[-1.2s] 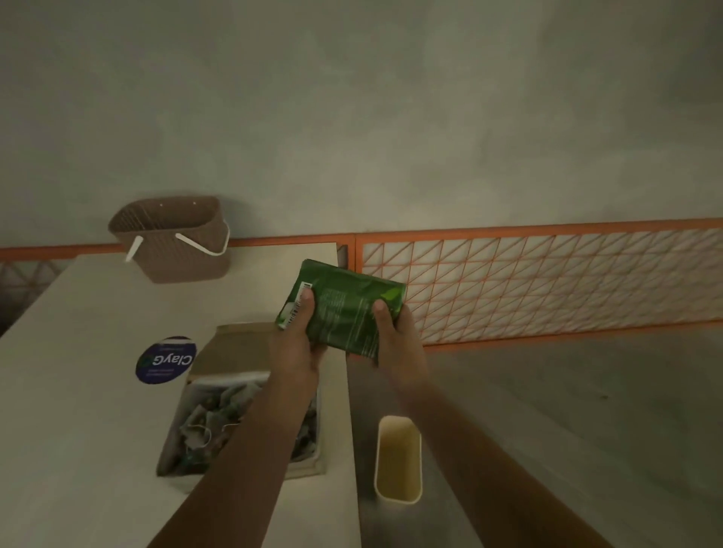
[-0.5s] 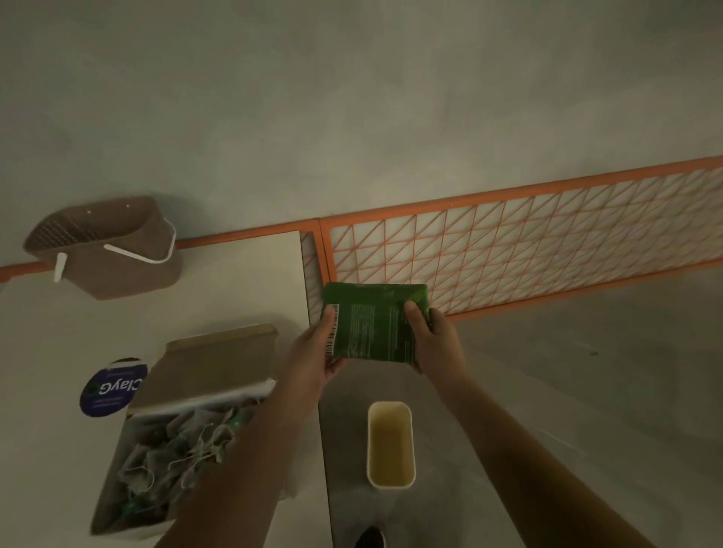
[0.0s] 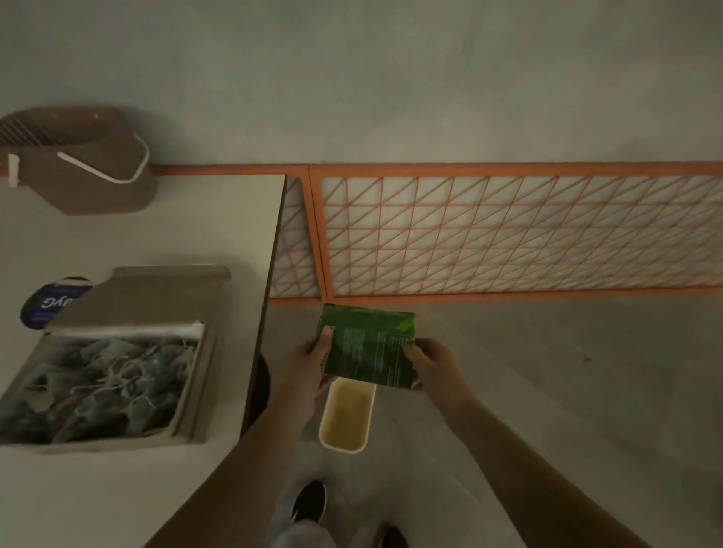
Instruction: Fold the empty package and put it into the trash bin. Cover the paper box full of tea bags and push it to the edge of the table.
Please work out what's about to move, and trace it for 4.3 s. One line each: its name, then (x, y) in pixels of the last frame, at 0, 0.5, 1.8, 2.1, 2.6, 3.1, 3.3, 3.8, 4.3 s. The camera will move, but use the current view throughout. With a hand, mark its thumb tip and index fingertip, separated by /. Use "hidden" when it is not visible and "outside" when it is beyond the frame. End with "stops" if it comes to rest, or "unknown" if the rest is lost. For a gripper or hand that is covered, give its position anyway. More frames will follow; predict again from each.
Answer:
green tea package: (367, 345) (372, 396) (342, 434) stops
brown paper box of tea bags: (111, 379) (111, 379) (111, 379) (111, 379) (111, 379) (138, 384) (141, 385) (130, 376) (59, 387)
left hand: (329, 331)/(332, 336) (362, 389)/(350, 393) (336, 388)/(336, 384) (266, 357)/(273, 358) (82, 345)/(94, 331) (61, 319)/(67, 320) (61, 313)/(77, 321) (63, 308)/(64, 308) outside
right hand: (408, 347)/(400, 349) (391, 401)/(394, 392) (373, 399)/(370, 389) (339, 362)/(330, 358) (215, 328)/(210, 334) (197, 317)/(200, 321) (196, 314)/(207, 315) (187, 304)/(196, 299) (80, 287)/(147, 263)

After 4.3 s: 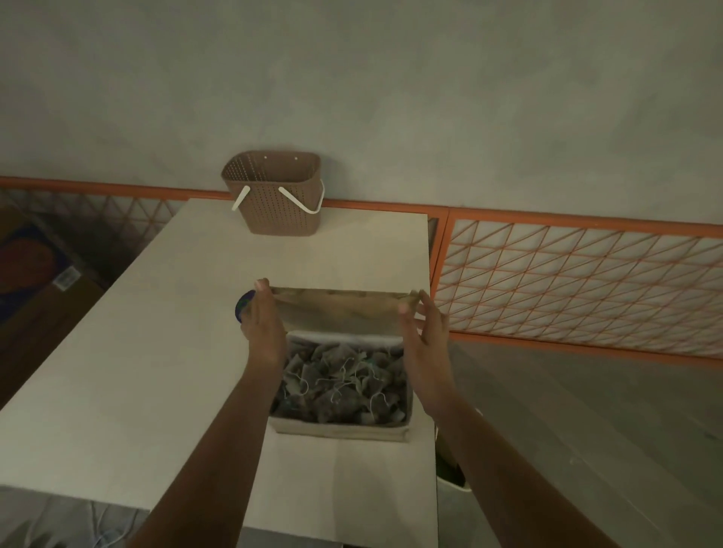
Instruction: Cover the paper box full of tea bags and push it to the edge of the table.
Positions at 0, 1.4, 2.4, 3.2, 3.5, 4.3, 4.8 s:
brown paper box of tea bags: (341, 379) (345, 377) (363, 251) (373, 217) (375, 212) (381, 212) (382, 210)
left hand: (258, 276)/(278, 281) (281, 406)/(287, 395) (317, 254)/(321, 252) (339, 228)/(331, 214) (343, 216)/(336, 211) stops
right hand: (404, 303)/(415, 288) (403, 425)/(412, 390) (406, 283)/(408, 265) (405, 233)/(415, 218) (406, 220)/(416, 212) (415, 219)/(423, 216) (414, 217)/(419, 214)

